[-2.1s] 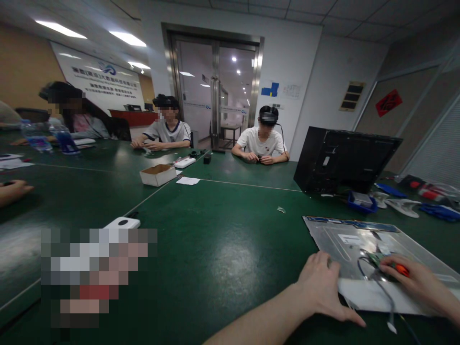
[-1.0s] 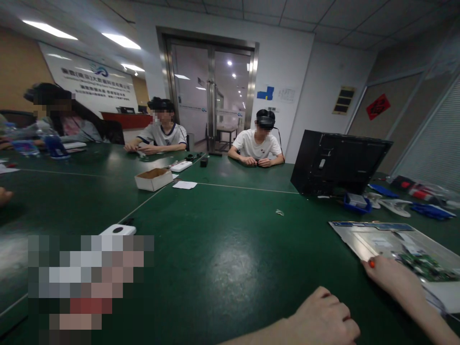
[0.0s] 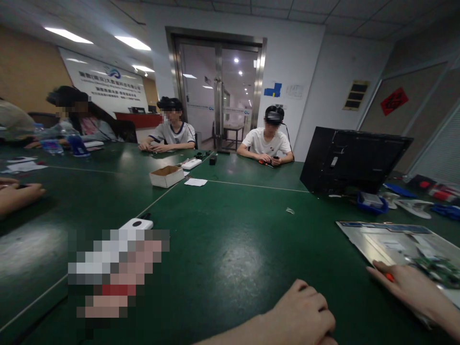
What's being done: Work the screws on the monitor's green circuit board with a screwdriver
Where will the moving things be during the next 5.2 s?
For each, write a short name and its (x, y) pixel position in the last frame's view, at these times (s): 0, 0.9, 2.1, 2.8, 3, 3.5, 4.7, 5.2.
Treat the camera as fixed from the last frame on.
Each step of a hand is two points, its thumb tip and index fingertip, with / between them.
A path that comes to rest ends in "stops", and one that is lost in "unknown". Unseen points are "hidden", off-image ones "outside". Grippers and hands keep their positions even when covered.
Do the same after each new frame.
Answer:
silver monitor LCD panel: (410, 261) (303, 285) (255, 289) (254, 286) stops
orange and black screwdriver: (390, 277) hidden (318, 273) (302, 258) (307, 270) (309, 285) (302, 285) (301, 283)
left hand: outside/(325, 333) (267, 256)/(263, 241) (226, 242)/(225, 244) (229, 252)/(229, 258) (231, 261)/(231, 264) (225, 260)/(228, 265) (216, 294)/(220, 299) (208, 304)/(218, 297)
right hand: (367, 266)/(366, 269) outside/(235, 301) (300, 289)/(293, 260) (296, 271)/(295, 275) (298, 281)/(298, 286) (306, 298)/(294, 307) (298, 301)/(292, 301) (296, 298)/(290, 299)

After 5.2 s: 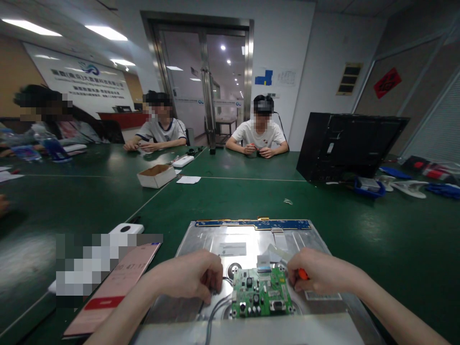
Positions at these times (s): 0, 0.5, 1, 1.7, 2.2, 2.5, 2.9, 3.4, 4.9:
orange and black screwdriver: (303, 274) (300, 271) (300, 264) (264, 245) (257, 243) (271, 277) (301, 262) (269, 253) (268, 297)
green circuit board: (261, 292) (261, 292) (261, 292) (261, 292) (261, 292) (262, 293) (258, 290) (257, 258) (258, 294)
left hand: (207, 305)/(218, 297) (217, 297)/(222, 299) (228, 254)/(229, 257) (230, 250)/(230, 252) (230, 253)/(229, 255) stops
right hand: (298, 289)/(292, 291) (297, 279)/(289, 285) (295, 272)/(288, 278) (259, 250)/(253, 253) (248, 251)/(242, 249) (259, 304)/(259, 278) (257, 313)/(254, 296) (260, 251)/(263, 258) (267, 302)/(263, 300)

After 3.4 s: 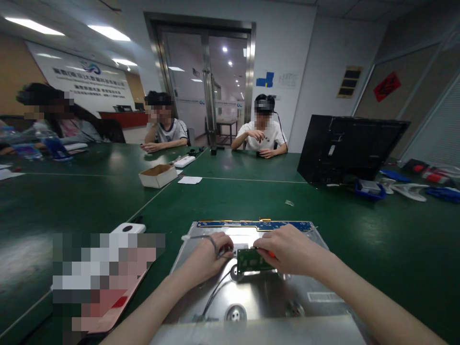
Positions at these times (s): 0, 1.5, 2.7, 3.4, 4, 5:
orange and black screwdriver: (271, 254) (270, 299) (279, 256) (274, 251) (271, 248) (267, 249)
green circuit board: (259, 260) (260, 295) (262, 290) stops
left hand: (229, 254)/(231, 254) (229, 254)/(232, 257) (233, 260)/(238, 264) (235, 264)/(242, 265) (236, 260)/(243, 268) (234, 277)/(241, 279)
right hand: (263, 252)/(265, 259) (270, 303)/(266, 301) (279, 228)/(278, 241) (277, 227)/(275, 239) (276, 227)/(274, 239) (272, 226)/(271, 241)

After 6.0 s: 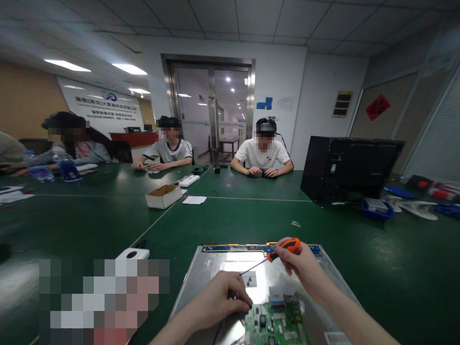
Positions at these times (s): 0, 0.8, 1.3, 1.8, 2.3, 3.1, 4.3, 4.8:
orange and black screwdriver: (275, 254) (254, 263) (251, 262) (254, 262) (251, 269) (255, 274) stops
right hand: (274, 248)/(280, 248) (251, 278)/(244, 261) (248, 277)/(242, 259) (248, 277)/(246, 260) (248, 279)/(244, 266) (258, 278)/(249, 269) (252, 277)/(251, 267) (254, 274)/(254, 268)

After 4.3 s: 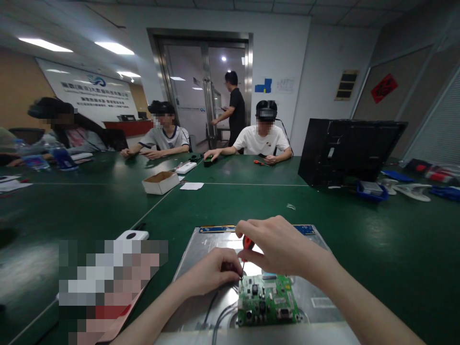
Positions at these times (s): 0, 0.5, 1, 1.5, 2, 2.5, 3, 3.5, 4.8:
right hand: (243, 253)/(242, 244) (245, 250)/(245, 245) (248, 253)/(243, 247) (247, 257)/(240, 249) (249, 260)/(242, 253) (251, 257)/(245, 250) (249, 259)/(250, 251) (236, 257)/(246, 252) (250, 264)/(245, 255)

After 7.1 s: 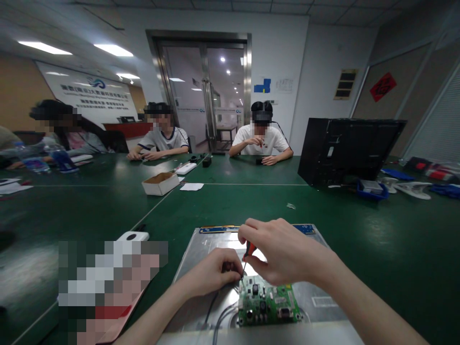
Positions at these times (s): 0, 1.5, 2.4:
right hand: (249, 257)/(245, 250) (244, 258)/(237, 249) (239, 255)/(237, 249)

